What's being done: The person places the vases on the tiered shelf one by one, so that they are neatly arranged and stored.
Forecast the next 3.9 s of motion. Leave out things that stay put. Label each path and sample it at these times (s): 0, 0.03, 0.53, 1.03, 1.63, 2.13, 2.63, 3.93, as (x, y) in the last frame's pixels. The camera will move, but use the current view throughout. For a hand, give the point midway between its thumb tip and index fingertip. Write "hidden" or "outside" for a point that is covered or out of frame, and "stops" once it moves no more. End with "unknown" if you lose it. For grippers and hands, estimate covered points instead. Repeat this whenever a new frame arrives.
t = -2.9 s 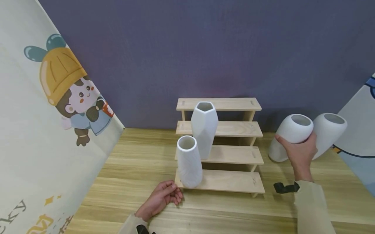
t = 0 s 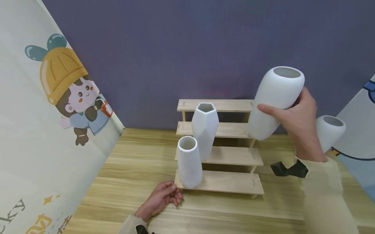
smooth rounded white vase: (274, 102) (273, 102) (253, 98) (241, 99) (230, 93) (224, 89) (222, 91) (222, 96)
right hand: (275, 95) (274, 94) (255, 89) (242, 90) (231, 84) (227, 81) (225, 83) (247, 79)

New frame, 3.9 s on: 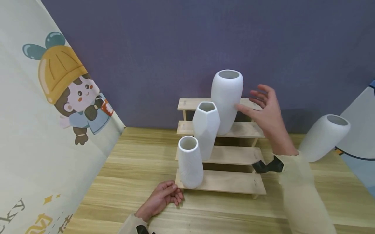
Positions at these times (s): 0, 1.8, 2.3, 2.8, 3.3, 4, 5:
left hand: (179, 190) (168, 199) (168, 198) (177, 191) (177, 192) unknown
right hand: (251, 93) (357, 139) (356, 144) (340, 129) (335, 130) (336, 130) (342, 116)

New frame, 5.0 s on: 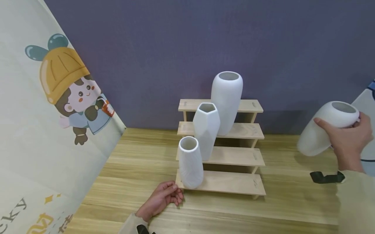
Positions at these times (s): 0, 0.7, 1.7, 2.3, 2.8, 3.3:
smooth rounded white vase: (326, 129) (326, 118) (318, 92) (307, 80) (290, 74) (276, 79)
right hand: (341, 114) (342, 102) (333, 72) (320, 61) (302, 54) (286, 58)

